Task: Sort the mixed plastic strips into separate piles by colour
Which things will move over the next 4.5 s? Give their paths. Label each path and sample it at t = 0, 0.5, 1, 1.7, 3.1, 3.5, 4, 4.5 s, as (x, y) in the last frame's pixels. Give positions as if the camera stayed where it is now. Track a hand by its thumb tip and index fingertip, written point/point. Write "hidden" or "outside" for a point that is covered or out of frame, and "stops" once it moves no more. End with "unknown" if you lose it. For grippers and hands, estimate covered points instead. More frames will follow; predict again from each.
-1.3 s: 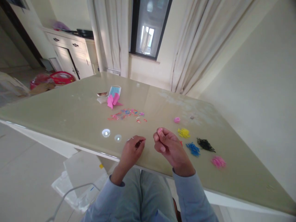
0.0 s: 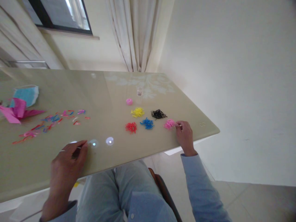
pink plastic strip: (30, 134) (30, 134) (30, 134) hidden hidden (39, 132) (39, 147) (106, 136)
left hand: (86, 145)/(87, 143) (86, 144)/(87, 142) (82, 144)/(86, 141) (28, 139)/(36, 131) (33, 138)/(43, 135) (32, 137)/(40, 136) (25, 152)/(40, 151) (101, 135)/(106, 138)
right hand: (177, 124)/(175, 125) (177, 125)/(175, 126) (116, 152)/(114, 154) (109, 149)/(111, 150) (108, 148)/(111, 150) (108, 148)/(112, 149) (109, 148)/(112, 150) (113, 148)/(114, 151)

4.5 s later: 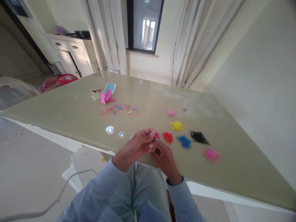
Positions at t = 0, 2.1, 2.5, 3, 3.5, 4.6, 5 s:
pink plastic strip: (134, 109) (134, 109) (134, 109) (134, 109) hidden (135, 108) (129, 114)
left hand: (157, 133)/(157, 137) (201, 139)/(201, 139) (137, 130)/(138, 130) (128, 129)/(130, 130) (127, 128)/(130, 129) (125, 126)/(129, 127) (124, 125)/(127, 127)
right hand: (151, 147)/(151, 150) (151, 150)/(149, 150) (153, 146)/(152, 148) (147, 140)/(147, 144) (133, 111)/(131, 109) (135, 107)/(134, 109) (127, 113)/(130, 116)

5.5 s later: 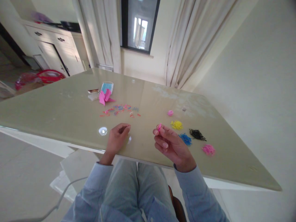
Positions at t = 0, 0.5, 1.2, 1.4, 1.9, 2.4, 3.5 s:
pink plastic strip: (159, 128) (196, 141) (214, 151) hidden hidden hidden hidden
left hand: (131, 127)/(130, 127) (132, 129)/(130, 127) (132, 130)/(129, 128) (133, 130)/(129, 128) (132, 128)/(132, 128) (111, 119)/(114, 117) (112, 111)/(113, 113)
right hand: (160, 130)/(160, 131) (198, 142)/(197, 140) (217, 151)/(214, 149) (219, 152)/(217, 150) (150, 144)/(146, 144) (148, 145)/(146, 146) (147, 144)/(146, 146)

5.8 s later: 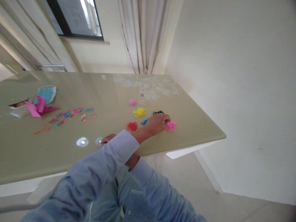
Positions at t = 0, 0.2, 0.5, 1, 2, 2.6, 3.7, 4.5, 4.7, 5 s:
pink plastic strip: hidden hidden hidden hidden hidden (67, 119) (67, 122) (53, 141) (69, 139) (87, 138)
left hand: (166, 123)/(169, 124) (156, 121)/(159, 121) (106, 127)/(109, 125) (84, 138)/(88, 135) (83, 144)/(86, 142) (84, 142)/(88, 139) (84, 140)/(87, 138) (80, 140)/(85, 139) stops
right hand: (103, 149)/(100, 147) (102, 143)/(104, 140) (104, 148)/(99, 148) (101, 147)/(100, 148) (64, 121)/(63, 123) (68, 119)/(69, 122) (69, 124)/(70, 125) (53, 140)/(59, 142) (67, 136)/(74, 137) (85, 136)/(92, 133)

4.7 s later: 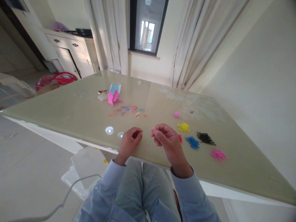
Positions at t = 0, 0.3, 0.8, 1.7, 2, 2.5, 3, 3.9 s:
pink plastic strip: (153, 132) (165, 137) (189, 145) (223, 156) hidden hidden hidden hidden
left hand: (141, 133)/(142, 133) (141, 133)/(142, 132) (142, 132)/(140, 132) (144, 134)/(139, 132) (142, 134)/(139, 132) (143, 134)/(140, 132) (142, 133)/(142, 133) (124, 108)/(126, 108)
right hand: (155, 130)/(155, 132) (167, 135)/(167, 134) (193, 147)/(192, 145) (226, 157)/(224, 157) (225, 157)/(225, 158) (226, 157)/(226, 159) (167, 148)/(168, 151) (161, 149)/(162, 151)

